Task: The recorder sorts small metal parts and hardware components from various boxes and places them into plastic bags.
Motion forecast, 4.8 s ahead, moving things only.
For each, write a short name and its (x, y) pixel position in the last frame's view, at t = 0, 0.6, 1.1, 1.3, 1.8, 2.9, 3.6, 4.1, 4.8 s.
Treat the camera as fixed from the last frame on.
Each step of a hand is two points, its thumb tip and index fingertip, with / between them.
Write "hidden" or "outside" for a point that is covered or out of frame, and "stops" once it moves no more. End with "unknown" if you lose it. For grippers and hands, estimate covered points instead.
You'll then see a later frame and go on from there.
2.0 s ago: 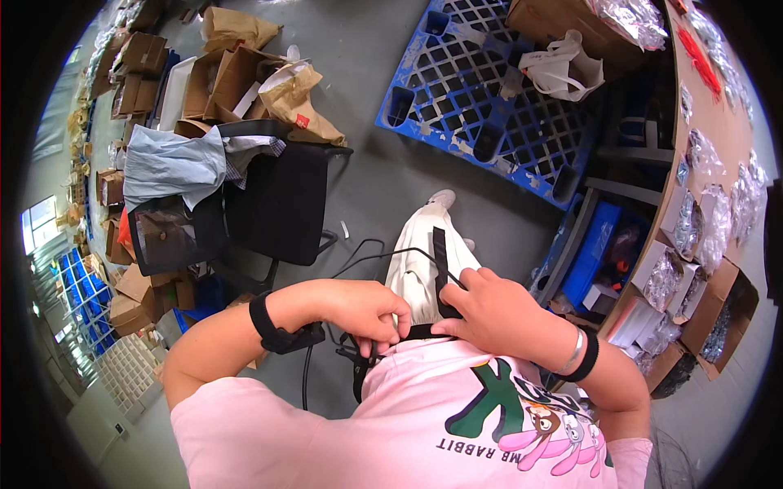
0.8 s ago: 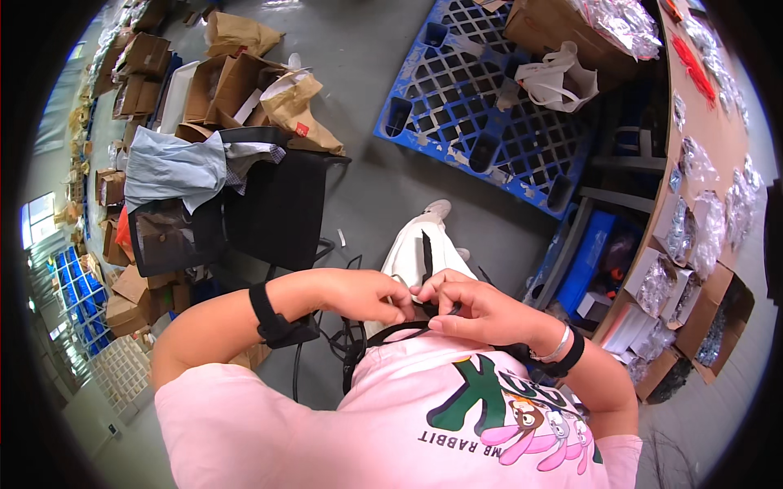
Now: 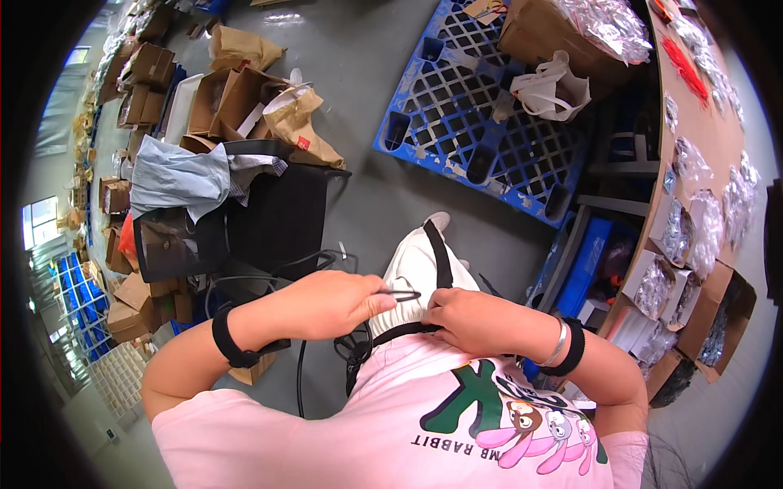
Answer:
left hand: (394, 302)/(379, 299) (418, 318)/(403, 328) (420, 341)/(422, 329) (420, 341)/(417, 328) (416, 322)/(412, 295) (427, 283)/(432, 256) (516, 76)/(518, 81) (524, 171)/(528, 173) (417, 236)/(412, 238)
right hand: (437, 338)/(431, 325) (443, 314)/(445, 314) (443, 312)/(445, 307) (442, 313)/(442, 308) (430, 323)/(437, 323) (447, 288)/(424, 287) (431, 279)/(426, 278) (477, 246)/(473, 243) (467, 250)/(455, 252)

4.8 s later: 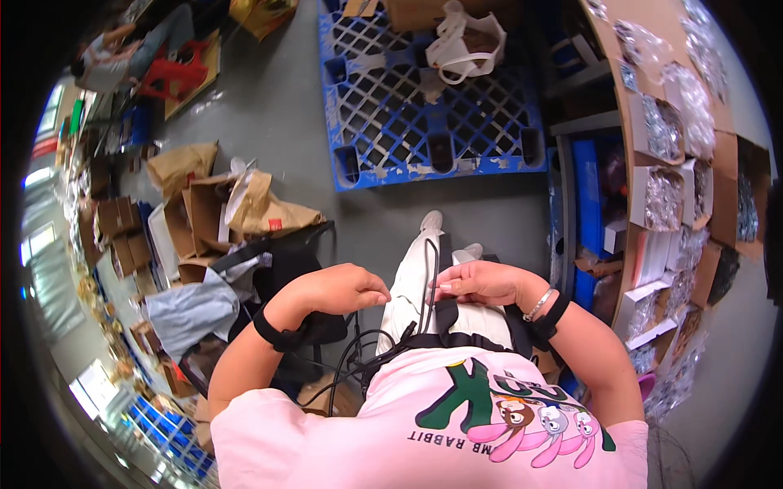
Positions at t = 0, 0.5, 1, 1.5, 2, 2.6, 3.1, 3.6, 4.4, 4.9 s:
left hand: (384, 302)/(386, 298) (362, 303)/(370, 296) (326, 299)/(333, 288) (319, 283)/(326, 275) (202, 191)/(210, 183) (199, 151)/(211, 139) (219, 165)/(231, 151) (321, 239)/(331, 234) (494, 155)/(500, 149) (591, 201)/(592, 199)
right hand: (441, 283)/(433, 287) (414, 319)/(399, 323) (440, 277)/(434, 279) (462, 249)/(457, 247) (412, 286)/(411, 271) (368, 382)/(378, 368) (264, 438)/(281, 426) (327, 366)/(327, 333) (305, 313)/(308, 292) (634, 290)/(635, 286)

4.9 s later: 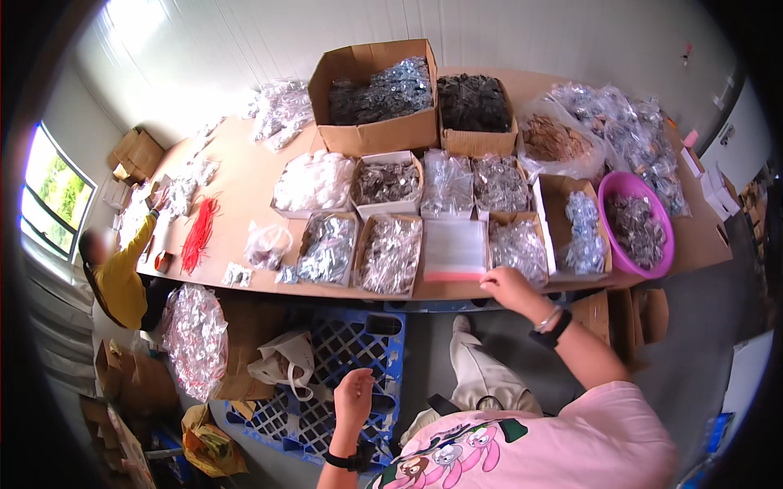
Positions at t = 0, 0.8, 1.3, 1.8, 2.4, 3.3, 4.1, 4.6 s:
clear zip bag: (454, 248) (452, 245) (454, 228) (448, 252) (440, 241) (451, 231) (449, 231) (442, 237)
large plastic bag of wooden dowels: (557, 139) (557, 139) (557, 139) (557, 139) (556, 135) (555, 129) (548, 121) (548, 121)
left hand: (367, 379)/(368, 373) (447, 264)/(452, 263) (437, 245)/(436, 245) (446, 232)/(433, 237) (415, 237)/(407, 242) (420, 225)/(424, 207) (410, 226)/(418, 221) (418, 243)/(422, 241)
right hand: (477, 293)/(476, 287) (460, 262)/(464, 262) (472, 225)/(478, 206) (448, 235)/(448, 231) (529, 151)/(528, 135) (577, 107)/(573, 105) (510, 187)/(512, 179) (502, 137)/(501, 138)

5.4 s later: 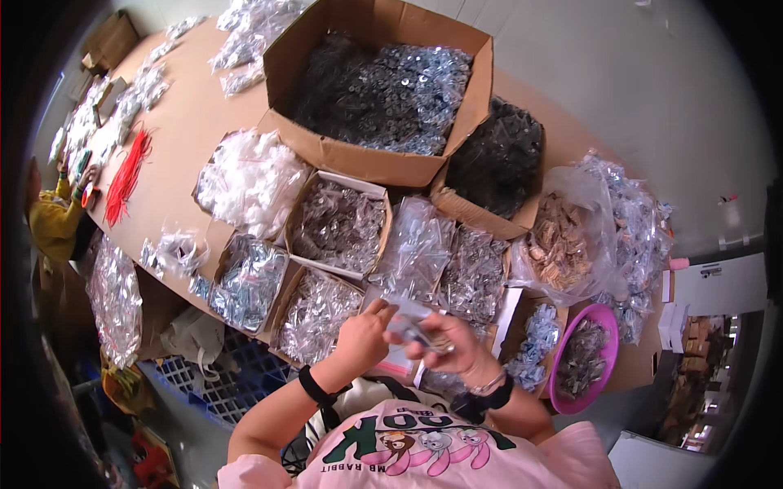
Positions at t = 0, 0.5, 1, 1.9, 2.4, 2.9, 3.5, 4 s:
clear zip bag: (398, 322) (389, 321) (395, 325) (382, 326) (381, 323) (380, 327) (399, 325) (384, 330)
small packet of wooden dowels: (438, 345) (394, 338) (392, 317) (379, 322) (377, 316) (374, 316) hidden hidden
packet of bluish metal washers: hidden hidden hidden hidden hidden (383, 116) (397, 336) (382, 325)
left hand: (381, 333)/(395, 310) (371, 347)/(374, 312) (368, 344)/(381, 310) (366, 342)/(368, 306) (359, 335)/(363, 300) (354, 336)/(372, 307) (368, 352)/(398, 321) (353, 349)/(373, 312)
right hand: (424, 321)/(397, 321) (389, 320)/(381, 320) (444, 110)/(446, 106) (359, 141)/(369, 143) (362, 87)/(363, 64) (388, 88)/(369, 99) (402, 320)/(389, 318) (471, 268)/(469, 262)

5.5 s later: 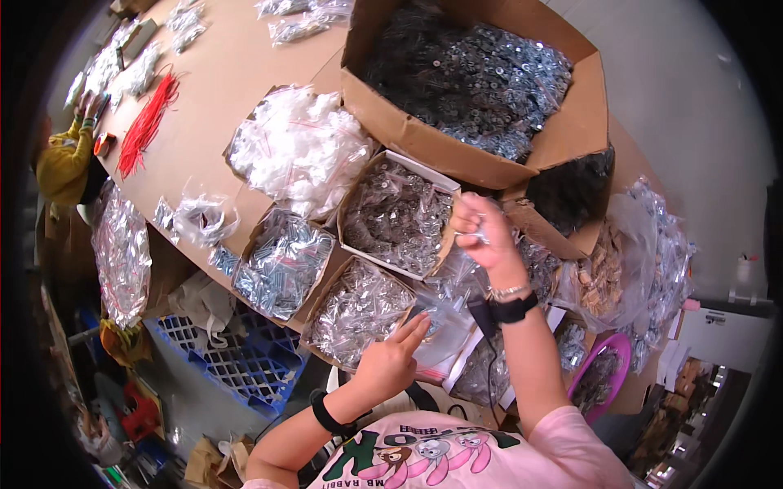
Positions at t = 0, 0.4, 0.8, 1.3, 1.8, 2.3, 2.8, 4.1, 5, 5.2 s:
clear zip bag: (440, 333) (435, 331) (442, 329) (437, 338) (443, 340) (444, 349) (442, 345) (451, 368) (449, 349) (443, 342)
small packet of silver hardware: (478, 233) (438, 222) (381, 206) hidden hidden hidden hidden hidden hidden hidden
small packet of gray metal fittings: hidden (430, 200) (372, 172) hidden hidden hidden hidden hidden hidden hidden
packet of white plastic parts: hidden hidden hidden (326, 186) (317, 272) (319, 273) (397, 323) (385, 344) (438, 345) (444, 338)
packet of bluish screws: hidden hidden hidden hidden (290, 256) (291, 259) (393, 297) hidden hidden hidden
packet of silver screws: hidden hidden hidden hidden hidden hidden hidden (349, 334) (445, 333) hidden
left hand: (402, 361)/(423, 322) (405, 362)/(424, 322) (411, 356)/(429, 318) (409, 354)/(423, 319) (423, 365)/(430, 320) (425, 368)/(431, 324) (421, 369)/(436, 338) (429, 379)/(438, 358) (423, 363)/(449, 324) (411, 355)/(441, 316)
right hand: (460, 199)/(465, 209) (436, 192)/(437, 195) (357, 173)/(358, 159) (325, 171)/(343, 175) (295, 257)/(297, 238) (293, 256)/(292, 249) (375, 270)/(383, 283) (353, 336)/(367, 328) (453, 329)/(442, 320) (457, 365)/(455, 348)

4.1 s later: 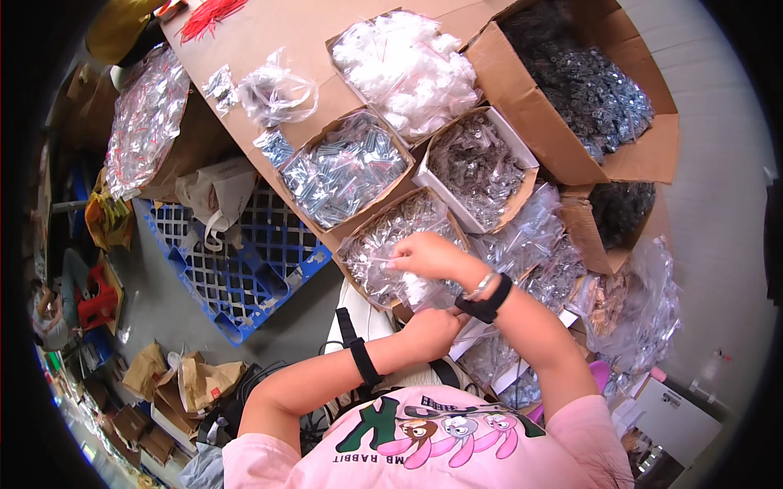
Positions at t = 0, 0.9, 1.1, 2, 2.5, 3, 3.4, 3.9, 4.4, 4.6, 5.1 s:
clear zip bag: (472, 333) (488, 308) (484, 299) (485, 296) (481, 292) (469, 284) (475, 278) (476, 284) (476, 302) (497, 313) (484, 303)
packet of white plastic parts: (418, 289) (471, 304) (486, 296) hidden hidden hidden hidden hidden hidden hidden hidden
packet of silver screws: (384, 267) (481, 294) hidden hidden hidden hidden hidden hidden hidden hidden hidden
clear packet of small metal pins: hidden hidden hidden (502, 322) (504, 324) (549, 373) (575, 403) hidden hidden hidden hidden
small packet of blue-silver parts: hidden hidden hidden hidden hidden (568, 352) (572, 413) (582, 414) (593, 415) (544, 385) hidden
packet of gray metal brackets: hidden hidden hidden hidden hidden hidden hidden (565, 394) (600, 392) (539, 347) (487, 307)
left hand: (447, 338)/(462, 319) (460, 315)/(497, 282) (452, 302)/(493, 272) (463, 294)/(496, 271) (459, 295)/(489, 271) (445, 281)/(480, 258) (452, 279)/(482, 255) (453, 284)/(484, 262) (450, 304)/(483, 281) (460, 319)/(500, 291) (449, 308)/(484, 281)
right hand: (390, 269)/(403, 266) (490, 292)/(481, 281) (488, 327)/(486, 311) (494, 327)/(506, 324) (501, 330)/(505, 327) (565, 360)/(568, 361) (585, 411)/(586, 403) (562, 390)/(567, 391) (606, 405)/(609, 401) (556, 362)/(557, 356) (492, 328)/(489, 311)

